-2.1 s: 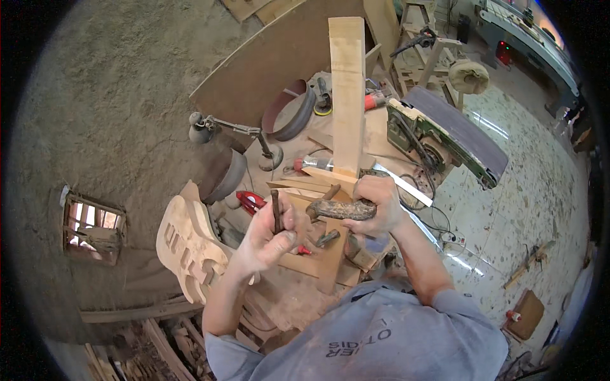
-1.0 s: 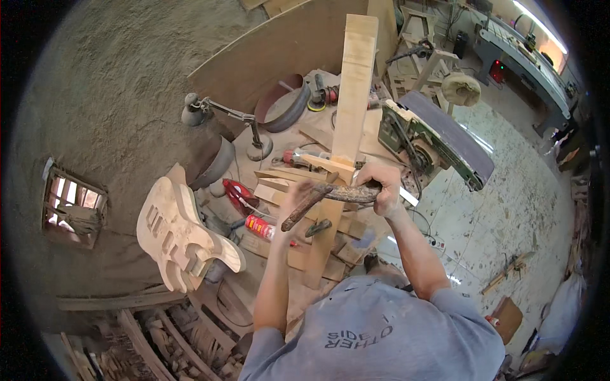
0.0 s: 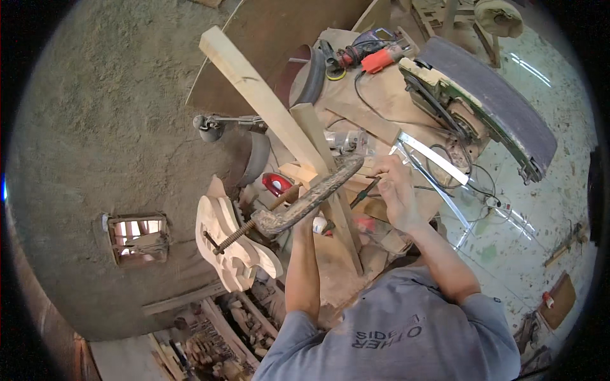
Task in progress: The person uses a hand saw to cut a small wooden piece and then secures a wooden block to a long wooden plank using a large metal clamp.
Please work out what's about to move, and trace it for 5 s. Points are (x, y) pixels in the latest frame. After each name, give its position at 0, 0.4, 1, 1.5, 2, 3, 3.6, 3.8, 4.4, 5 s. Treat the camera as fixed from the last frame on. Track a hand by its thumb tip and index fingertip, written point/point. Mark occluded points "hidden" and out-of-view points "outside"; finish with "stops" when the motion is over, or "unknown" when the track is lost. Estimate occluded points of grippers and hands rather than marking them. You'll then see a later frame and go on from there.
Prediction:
long wooden plank assembly: (300, 148) (287, 153) (286, 156) (287, 161) (225, 231) (243, 264) (250, 266) (252, 267) (270, 282) (292, 279)
large rusty metal C-clamp: (310, 200) (297, 200) (290, 189) (331, 240) (314, 256) (297, 277) (282, 247) (290, 252) (326, 220) (270, 269)
small wooden block: (299, 174) (291, 176) (289, 172) (291, 206) (250, 282) (284, 337) (283, 337) (287, 345) (291, 370) (266, 367)
green C-clamp: (360, 197) (356, 201) (353, 199) (334, 241) (311, 287) (292, 340) (296, 347) (291, 350) (296, 372) (289, 368)
left hand: (316, 186)/(315, 175) (315, 189)/(313, 179) (307, 189)/(315, 171) (325, 205)/(312, 192) (268, 250)/(238, 254) (283, 304)/(254, 328) (281, 314)/(256, 326) (289, 326)/(259, 330) (274, 362)/(250, 335) (281, 369)/(257, 339)
right hand: (383, 181)/(375, 173) (401, 174)/(396, 179) (420, 169)/(415, 173) (343, 247)/(327, 211) (291, 258)/(257, 242) (298, 256)/(283, 242) (359, 259)/(348, 244) (354, 250)/(355, 249) (363, 212)/(369, 214) (391, 219)/(384, 201)

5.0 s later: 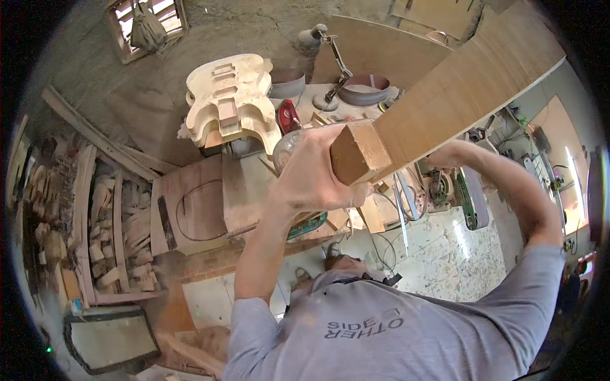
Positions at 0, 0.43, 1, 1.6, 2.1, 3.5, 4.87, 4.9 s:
long wooden plank assembly: (415, 129) (227, 111) (197, 120) (169, 132) (335, 102) (267, 105) (262, 93) (258, 93)
large rusty metal C-clamp: (348, 124) (306, 108) (304, 111) (311, 124) (360, 145) (311, 106) (350, 129) (346, 127)
small wooden block: (307, 188) (275, 176) (265, 185) (267, 200) (336, 210) (293, 156) (295, 175) (292, 175)
green C-clamp: (307, 226) (275, 224) (282, 224) (303, 216) (305, 229) (282, 219) (310, 207) (309, 206)
left hand: (365, 189)/(362, 137) (236, 165)/(240, 115) (214, 180)/(226, 121) (211, 202)/(229, 140) (313, 201)/(294, 138) (253, 124)/(264, 93) (246, 145)/(285, 105) (241, 147)/(282, 107)
right hand: (430, 164)/(425, 157) (400, 137)/(388, 114) (393, 138)/(400, 128) (386, 148)/(382, 125) (403, 134)/(400, 142) (381, 133)/(377, 140) (399, 178)/(408, 154) (399, 180)/(410, 156)

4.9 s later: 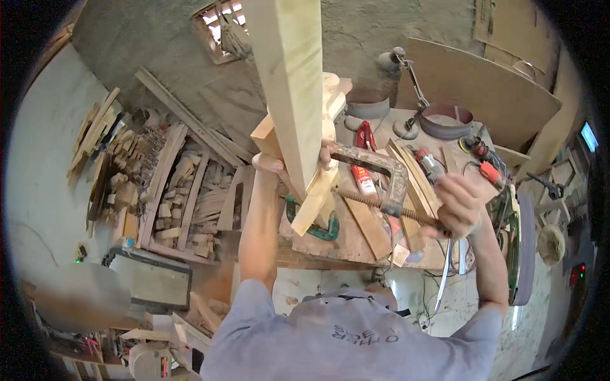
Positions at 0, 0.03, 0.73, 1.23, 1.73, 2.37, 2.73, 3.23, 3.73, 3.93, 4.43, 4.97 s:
long wooden plank assembly: (297, 124) (294, 123) (275, 125) (315, 125) (361, 139) (384, 140) (392, 149) (393, 147) (396, 148) (395, 148) (399, 152) (399, 145)
large rusty metal C-clamp: (383, 167) (380, 165) (381, 166) (397, 167) (407, 147) (413, 158) (414, 158) (418, 155) (419, 156) (418, 156) (413, 156) (366, 137)
small wooden block: (315, 200) (312, 199) (315, 201) (337, 203) (364, 180) (385, 176) (395, 185) (399, 184) (401, 183) (400, 183) (409, 184) (416, 174)
green C-clamp: (319, 231) (319, 230) (335, 220) (346, 226) (323, 234) (335, 234) (338, 241) (339, 241) (340, 241) (340, 240) (343, 248) (348, 247)
left hand: (274, 167)/(322, 135) (270, 168)/(319, 137) (255, 159)/(302, 125) (280, 158)/(320, 124) (346, 122)/(355, 111) (379, 118)/(379, 106) (397, 131)/(385, 111) (401, 131)/(386, 112) (401, 130)/(386, 113) (400, 129)/(386, 114) (414, 138)/(386, 124) (366, 157)/(354, 132)
right hand: (422, 229)/(440, 204) (421, 230)/(442, 208) (434, 230)/(446, 230) (455, 210)/(455, 214) (468, 172)/(462, 159) (446, 183)/(454, 172) (370, 202)/(372, 181) (372, 195)/(373, 183) (373, 199)/(376, 191) (372, 199)/(375, 191) (412, 201)/(397, 171) (360, 209)/(382, 168)

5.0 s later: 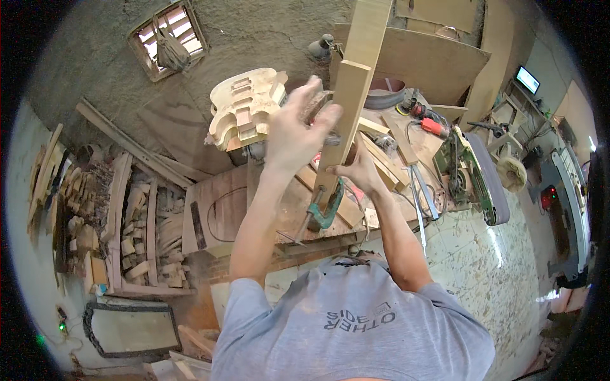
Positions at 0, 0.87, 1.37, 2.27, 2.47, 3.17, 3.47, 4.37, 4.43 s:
long wooden plank assembly: (351, 105) (373, 120) (353, 111) (335, 111) (339, 113) (336, 113) (335, 108) (338, 114) (337, 113)
large rusty metal C-clamp: (319, 105) (331, 128) (304, 124) (289, 126) (291, 127) (288, 130) (287, 130) (285, 142) (284, 143)
small wooden block: (372, 127) (374, 128) (375, 129) (363, 130) (365, 132) (362, 135) (361, 135) (363, 145) (363, 146)
green C-clamp: (328, 211) (342, 215) (326, 213) (315, 216) (317, 217) (315, 218) (315, 217) (316, 226) (317, 226)
left hand: (331, 106)/(314, 92) (338, 161)/(337, 152) (320, 153)/(324, 146) (306, 154)/(312, 148) (307, 156)/(313, 149) (307, 156)/(314, 151) (305, 156)/(312, 152) (307, 171)/(310, 156) (315, 176)/(317, 157)
right hand: (329, 170)/(339, 131) (356, 176)/(355, 141) (334, 169)/(343, 131) (336, 165)/(332, 146) (338, 164)/(336, 147) (339, 165)/(341, 150) (331, 164)/(337, 146) (320, 192)/(341, 146) (320, 193)/(341, 148)

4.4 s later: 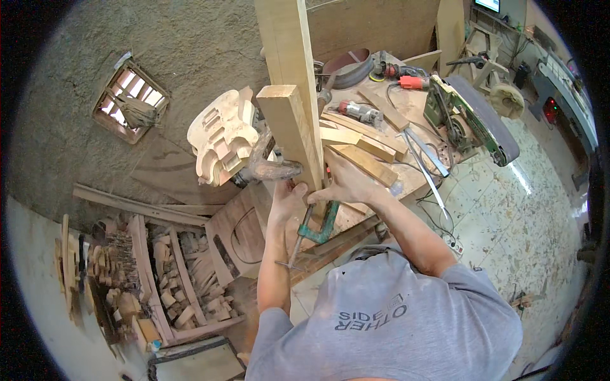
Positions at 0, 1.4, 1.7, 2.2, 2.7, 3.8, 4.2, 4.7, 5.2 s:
long wooden plank assembly: (301, 114) (242, 146) (222, 145) (198, 163) (185, 178) (250, 120) (311, 101) (375, 91) (384, 113)
large rusty metal C-clamp: (262, 164) (287, 114) (280, 116) (279, 125) (275, 130) (323, 114) (352, 91) (344, 104) (365, 106)
small wooden block: (339, 136) (279, 171) (262, 172) (253, 197) (260, 206) (292, 171) (339, 144) (388, 129) (398, 125)
green C-clamp: (322, 231) (295, 228) (289, 221) (291, 218) (294, 217) (300, 212) (334, 185) (369, 157) (346, 150)
left hand: (303, 183)/(301, 162) (195, 185)/(225, 166) (197, 177)/(205, 153) (206, 189)/(208, 158) (213, 202)/(206, 173) (256, 143)/(234, 137) (315, 105)/(293, 101) (359, 143)/(328, 120) (371, 150)/(353, 135)
right hand: (312, 200)/(317, 148) (342, 80)/(335, 82) (342, 90)/(334, 90) (346, 132)/(355, 111) (350, 123)/(364, 120) (388, 101)/(376, 103) (352, 121)/(329, 128) (379, 114)/(367, 117) (394, 116)/(382, 117)

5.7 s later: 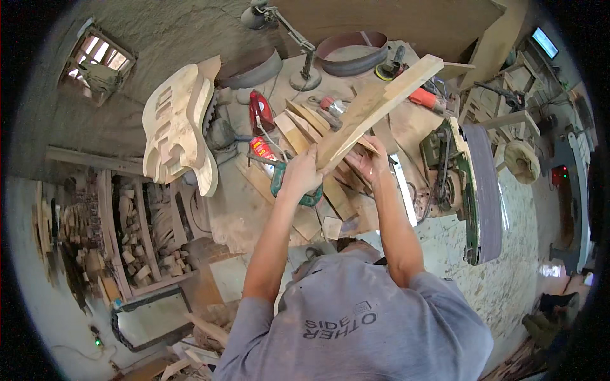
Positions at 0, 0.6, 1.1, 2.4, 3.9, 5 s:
long wooden plank assembly: (357, 124) (358, 129) (338, 148) hidden hidden hidden
left hand: (326, 170)/(312, 144) (327, 178)/(312, 149) (297, 262)/(292, 258) (341, 361)/(347, 356) outside/(332, 380) outside
right hand: (368, 136)/(355, 134) (374, 158)/(360, 162) (332, 213)/(333, 220) (210, 351)/(216, 350) outside outside

